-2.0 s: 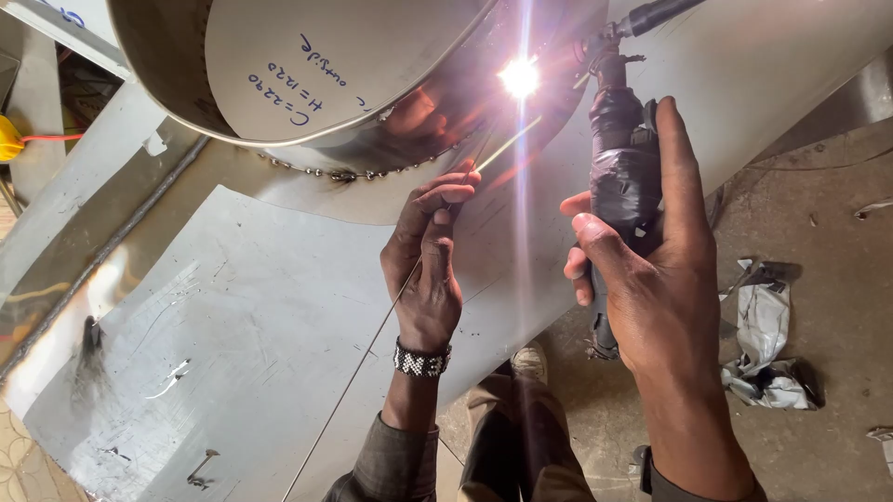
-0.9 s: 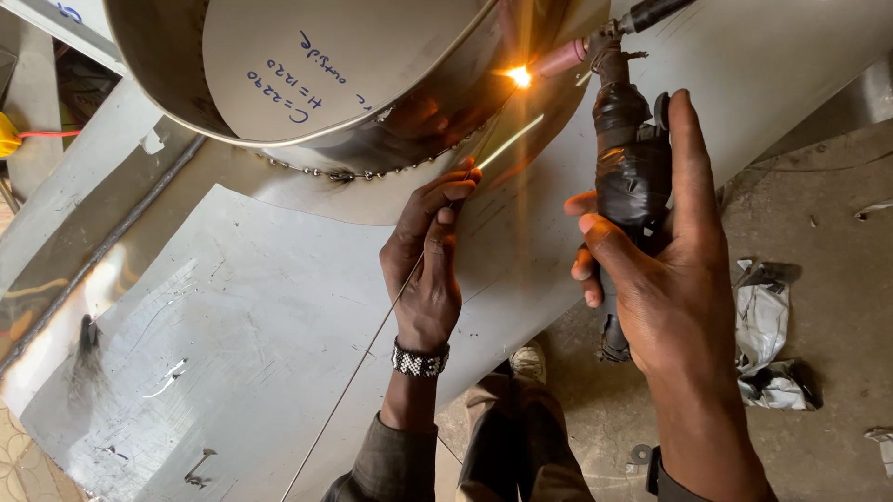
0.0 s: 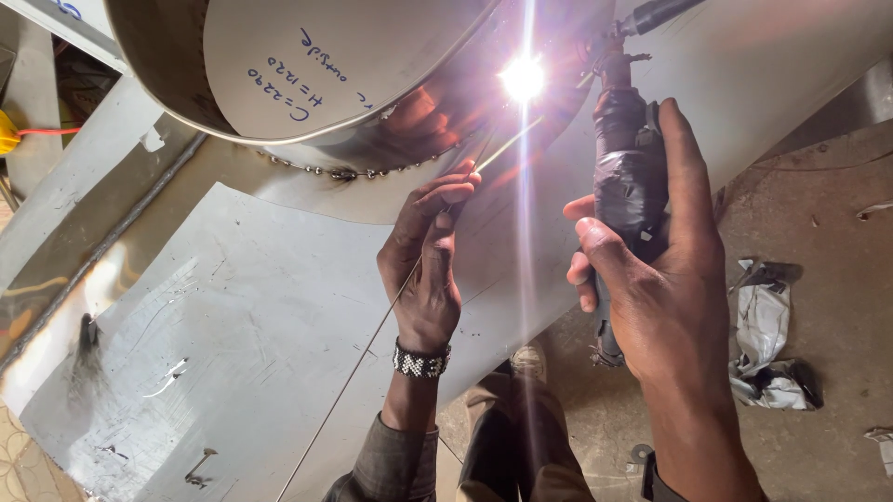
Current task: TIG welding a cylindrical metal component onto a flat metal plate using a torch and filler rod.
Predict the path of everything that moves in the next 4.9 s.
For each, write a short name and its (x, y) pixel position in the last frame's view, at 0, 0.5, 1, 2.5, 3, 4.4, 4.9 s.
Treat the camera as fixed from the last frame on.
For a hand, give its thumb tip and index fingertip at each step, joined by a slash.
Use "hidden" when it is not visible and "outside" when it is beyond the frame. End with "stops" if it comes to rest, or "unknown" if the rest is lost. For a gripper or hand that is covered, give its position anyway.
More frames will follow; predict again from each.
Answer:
black taped TIG welding torch: (629, 181) (626, 185) (627, 185) (642, 195) (633, 195) (617, 198) (615, 199)
thin metal filler rod: (393, 304) (399, 304) (397, 304) (375, 273) (377, 265) stops
left hand: (439, 221)/(479, 196) (444, 228)/(473, 212) (445, 226)/(475, 207) (419, 217)/(455, 187) (414, 223)/(450, 187) stops
right hand: (590, 223)/(665, 106) (586, 221)/(672, 111) (588, 221)/(670, 107) (601, 227)/(684, 109) (588, 226)/(674, 112) (579, 237)/(665, 125) (574, 234)/(665, 125)

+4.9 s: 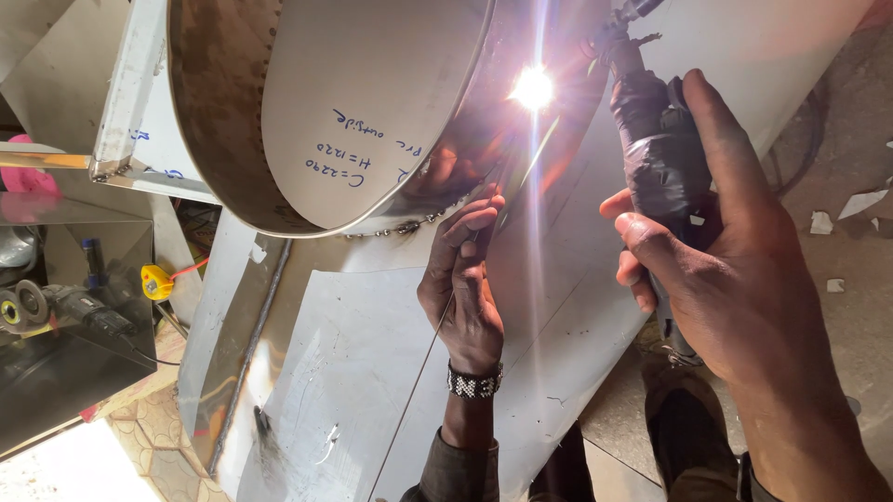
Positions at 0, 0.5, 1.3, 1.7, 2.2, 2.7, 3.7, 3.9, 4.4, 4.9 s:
black taped TIG welding torch: (664, 167) (660, 170) (664, 168) (680, 155) (682, 149) (684, 142) (682, 144) (679, 143) stops
left hand: (466, 258)/(491, 215) (460, 257)/(489, 219) (466, 256)/(491, 210) (465, 248)/(492, 217) (465, 257)/(497, 214) (473, 255)/(498, 209) (476, 243)/(506, 206) (480, 251)/(503, 204) (482, 247)/(508, 200) (485, 240)/(508, 198)
right hand: (632, 219)/(693, 71) (630, 226)/(684, 74) (634, 222)/(692, 67) (652, 209)/(709, 57) (646, 204)/(681, 58) (651, 199)/(691, 47) (656, 202)/(681, 55) (649, 204)/(671, 59) (649, 206)/(678, 51) (654, 211)/(672, 51)

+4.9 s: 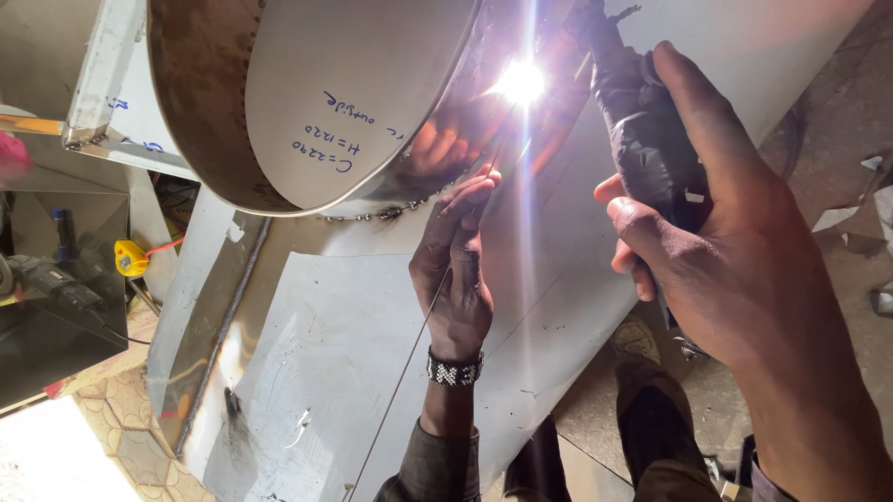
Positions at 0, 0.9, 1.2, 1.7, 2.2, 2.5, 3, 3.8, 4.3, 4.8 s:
black taped TIG welding torch: (654, 144) (649, 153) (645, 156) (650, 146) (649, 148) (649, 150) (647, 152) (641, 164) (629, 175) (627, 178)
left hand: (465, 227)/(491, 187) (457, 239)/(486, 200) (453, 231)/(482, 197) (457, 235)/(484, 194) (460, 244)/(488, 210) (461, 239)/(491, 214) (447, 231)/(481, 201) (443, 230)/(478, 206) (446, 236)/(478, 218) (448, 226)/(478, 214)
right hand: (631, 206)/(659, 47) (622, 212)/(654, 59) (611, 211)/(666, 62) (623, 208)/(656, 53) (626, 208)/(645, 61) (621, 210)/(659, 58) (615, 212)/(671, 52) (605, 213)/(674, 72) (595, 225)/(662, 83) (591, 225)/(663, 84)

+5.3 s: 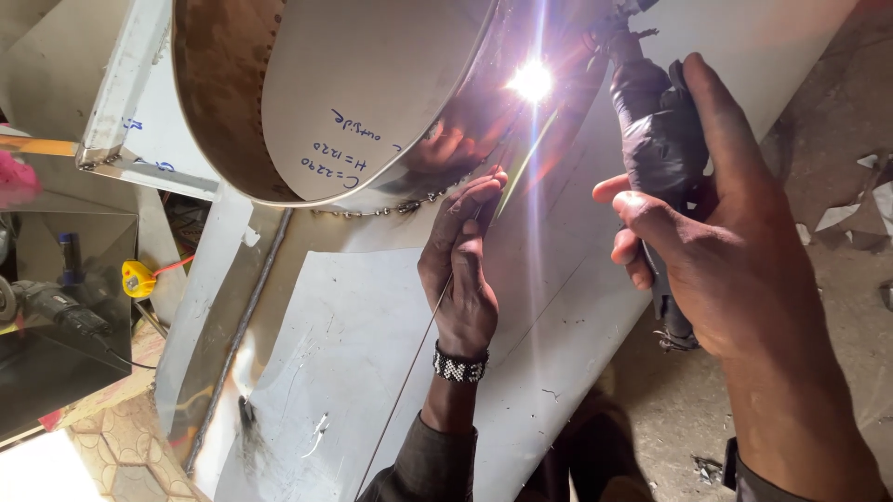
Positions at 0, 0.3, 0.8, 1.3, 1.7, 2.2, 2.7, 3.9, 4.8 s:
black taped TIG welding torch: (663, 149) (674, 154) (679, 157) (679, 158) (672, 165) (668, 168) (667, 165) (664, 168) (660, 172)
left hand: (468, 234)/(499, 192) (474, 229)/(503, 192) (481, 230)/(506, 196) (482, 228)/(510, 198) (477, 229)/(507, 196) (481, 232)/(510, 208) (484, 221)/(510, 198) (485, 247)/(508, 205) (477, 241)/(503, 194)
right hand: (628, 198)/(695, 56) (640, 201)/(709, 67) (649, 210)/(704, 66) (651, 206)/(705, 68) (644, 214)/(697, 74) (638, 213)/(696, 82) (636, 211)/(696, 77) (634, 215)/(678, 85) (627, 219)/(681, 89)

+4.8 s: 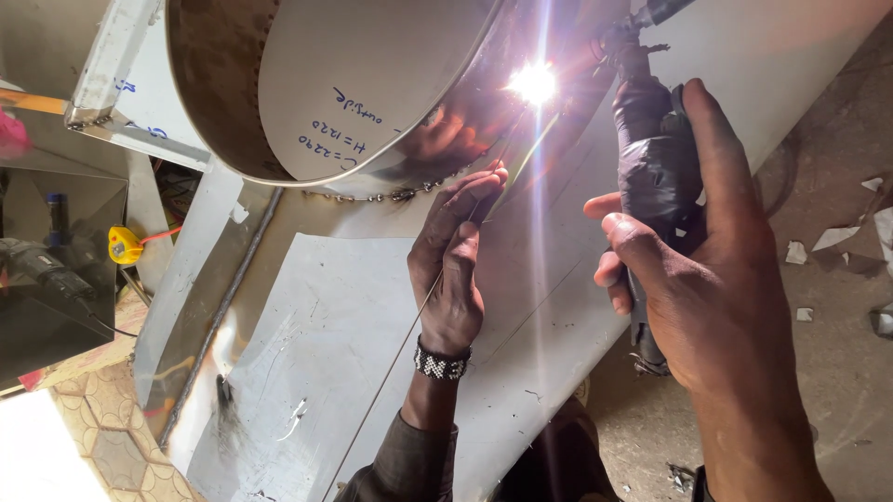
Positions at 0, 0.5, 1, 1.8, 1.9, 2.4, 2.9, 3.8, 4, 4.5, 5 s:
black taped TIG welding torch: (659, 172) (649, 179) (644, 182) (643, 188) (643, 188) (641, 191) (640, 193) (639, 194) (639, 196) (635, 196) (629, 201)
left hand: (465, 231)/(496, 184) (465, 240)/(490, 217) (448, 249)/(487, 205) (446, 242)/(488, 209) (447, 239)/(489, 210) (448, 234)/(490, 206) (451, 238)/(487, 206) (450, 234)/(487, 206) (449, 234)/(485, 205) (447, 247)/(480, 214) (449, 247)/(482, 210)
right hand: (620, 219)/(688, 84) (615, 225)/(688, 93) (607, 226)/(683, 96) (606, 231)/(681, 102) (612, 234)/(680, 103) (612, 234)/(676, 100) (606, 235)/(674, 105) (602, 235)/(678, 115) (600, 236)/(676, 116) (595, 240)/(678, 116) (588, 241)/(669, 122)

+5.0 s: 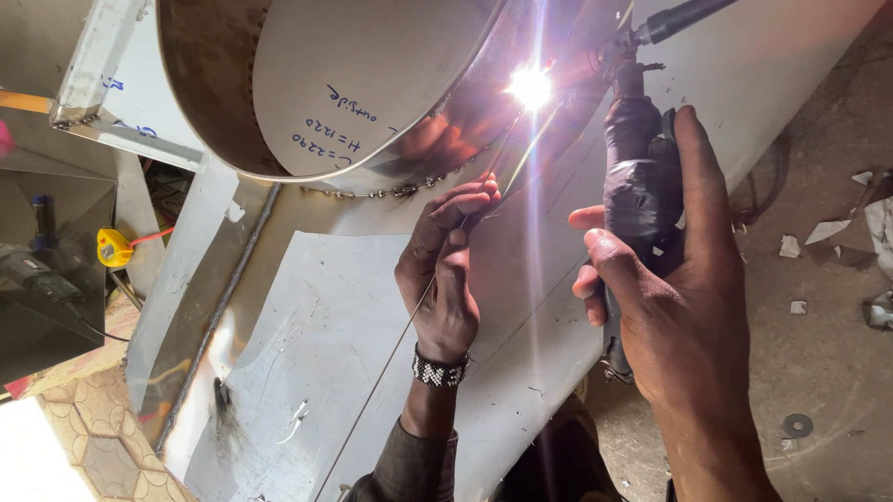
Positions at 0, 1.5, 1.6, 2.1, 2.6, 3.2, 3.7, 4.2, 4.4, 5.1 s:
black taped TIG welding torch: (642, 192) (629, 203) (631, 203) (634, 202) (628, 206) (626, 208) (628, 208) (625, 209) (623, 213) (613, 223)
thin metal filler rod: (420, 303) (414, 308) (414, 308) (415, 306) (413, 307) (411, 312) (409, 314) (406, 314) (405, 314) (383, 334)
left hand: (455, 243)/(489, 205) (448, 250)/(481, 215) (450, 250)/(481, 215) (450, 242)/(480, 213) (443, 243)/(477, 209) (441, 245)/(483, 217) (444, 248)/(475, 214) (438, 244)/(470, 211) (436, 242)/(471, 219) (421, 261)/(458, 230)
right hand: (601, 234)/(683, 112) (590, 246)/(668, 120) (593, 242)/(675, 121) (594, 243)/(678, 123) (589, 244)/(667, 128) (588, 246)/(667, 131) (587, 246)/(668, 134) (585, 248)/(667, 135) (580, 249)/(667, 137) (568, 256)/(655, 146)

